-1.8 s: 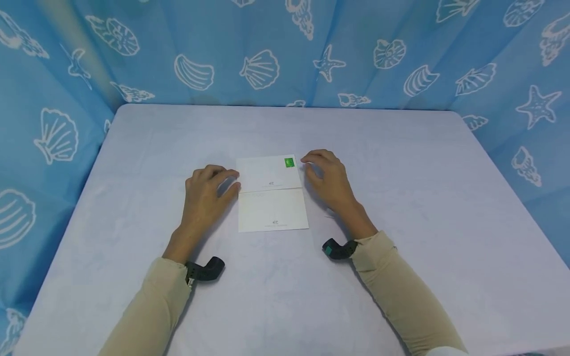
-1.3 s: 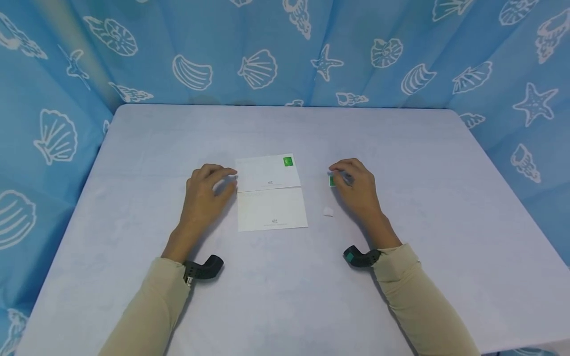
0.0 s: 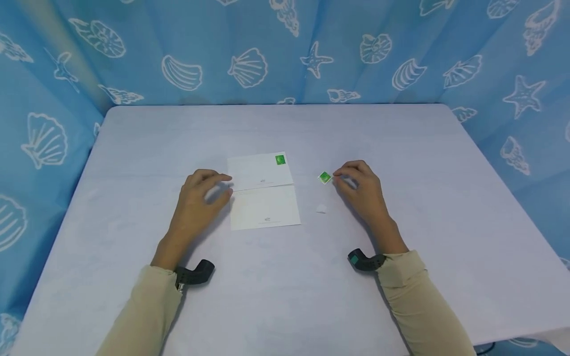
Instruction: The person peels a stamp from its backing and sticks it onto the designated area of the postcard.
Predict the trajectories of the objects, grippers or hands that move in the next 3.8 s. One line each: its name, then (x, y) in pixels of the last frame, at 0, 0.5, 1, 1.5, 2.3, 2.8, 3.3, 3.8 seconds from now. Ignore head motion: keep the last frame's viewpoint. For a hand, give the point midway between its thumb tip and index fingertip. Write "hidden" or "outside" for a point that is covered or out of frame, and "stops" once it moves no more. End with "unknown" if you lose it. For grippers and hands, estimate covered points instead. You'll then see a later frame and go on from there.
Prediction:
green postage stamp: (325, 177) (325, 178) (327, 177) (327, 178) (314, 183) (290, 203) (284, 212) (284, 210)
left hand: (238, 186) (242, 187) (243, 187) (247, 188) (272, 203) (277, 205) (280, 212) unknown
right hand: (337, 178) (330, 180) (332, 179) (336, 177) (323, 185) (303, 202) (297, 210) (297, 203)

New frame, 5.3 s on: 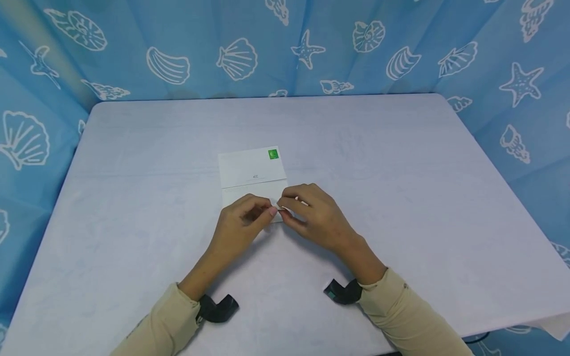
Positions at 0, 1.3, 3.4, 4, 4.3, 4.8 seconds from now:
white stamp backing paper: hidden (277, 214) (298, 193) (313, 187) (313, 188) (315, 194)
right hand: (286, 207) (285, 209) (306, 191) (320, 188) (319, 189) (318, 184)

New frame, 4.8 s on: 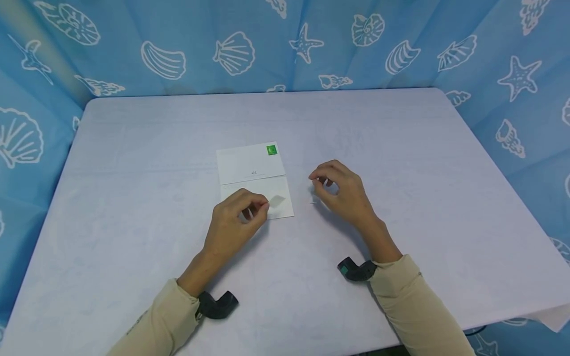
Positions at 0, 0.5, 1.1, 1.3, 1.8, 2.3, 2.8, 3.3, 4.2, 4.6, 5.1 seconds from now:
right hand: (316, 181) (289, 197) (288, 198) (289, 198) (288, 196) (286, 198) (288, 201) (286, 198) (288, 200) stops

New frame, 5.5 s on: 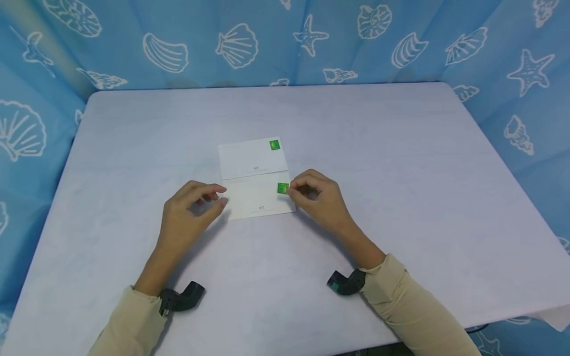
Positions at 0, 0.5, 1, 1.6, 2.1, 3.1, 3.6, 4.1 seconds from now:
left hand: (232, 195) (235, 199) (237, 205) stops
right hand: (293, 191) (292, 191) (292, 191) (293, 186) (294, 183) stops

